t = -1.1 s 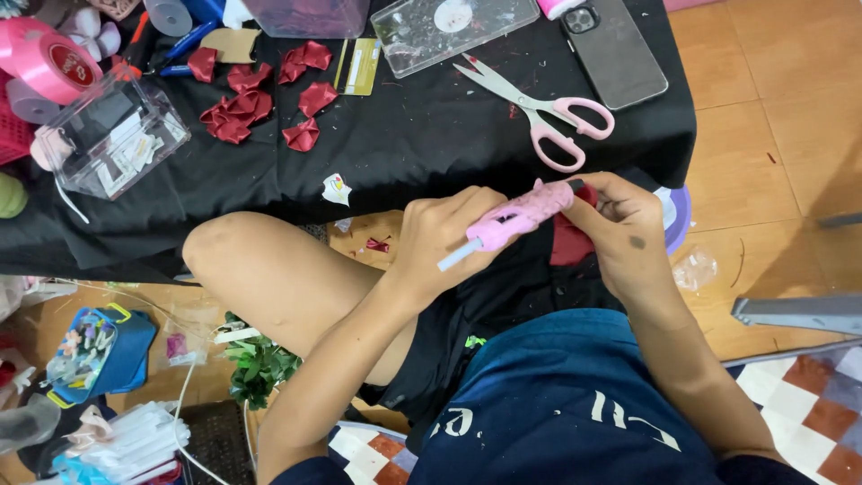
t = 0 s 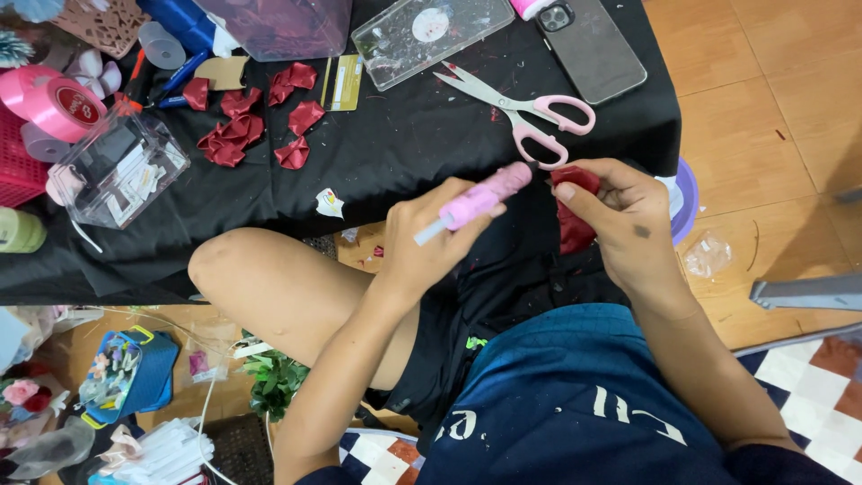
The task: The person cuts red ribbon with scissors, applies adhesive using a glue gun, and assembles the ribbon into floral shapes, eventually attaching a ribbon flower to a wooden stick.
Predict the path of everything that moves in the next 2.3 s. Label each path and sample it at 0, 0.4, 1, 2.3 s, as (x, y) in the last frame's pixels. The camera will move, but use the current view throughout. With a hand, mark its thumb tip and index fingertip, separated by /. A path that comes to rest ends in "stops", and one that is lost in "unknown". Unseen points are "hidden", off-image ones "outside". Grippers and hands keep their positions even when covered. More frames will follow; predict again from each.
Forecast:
pink glue gun: (482, 199) (478, 190) (475, 189) (386, 82)
red ribbon flower: (574, 209) (559, 225) (568, 223) (555, 218)
left hand: (495, 206)/(477, 200) (484, 203)/(467, 214) (482, 202)/(461, 227) (296, 153)/(305, 156)
right hand: (551, 194)/(555, 175) (535, 214)/(533, 196) (543, 213)/(540, 195) (542, 215)/(534, 210)

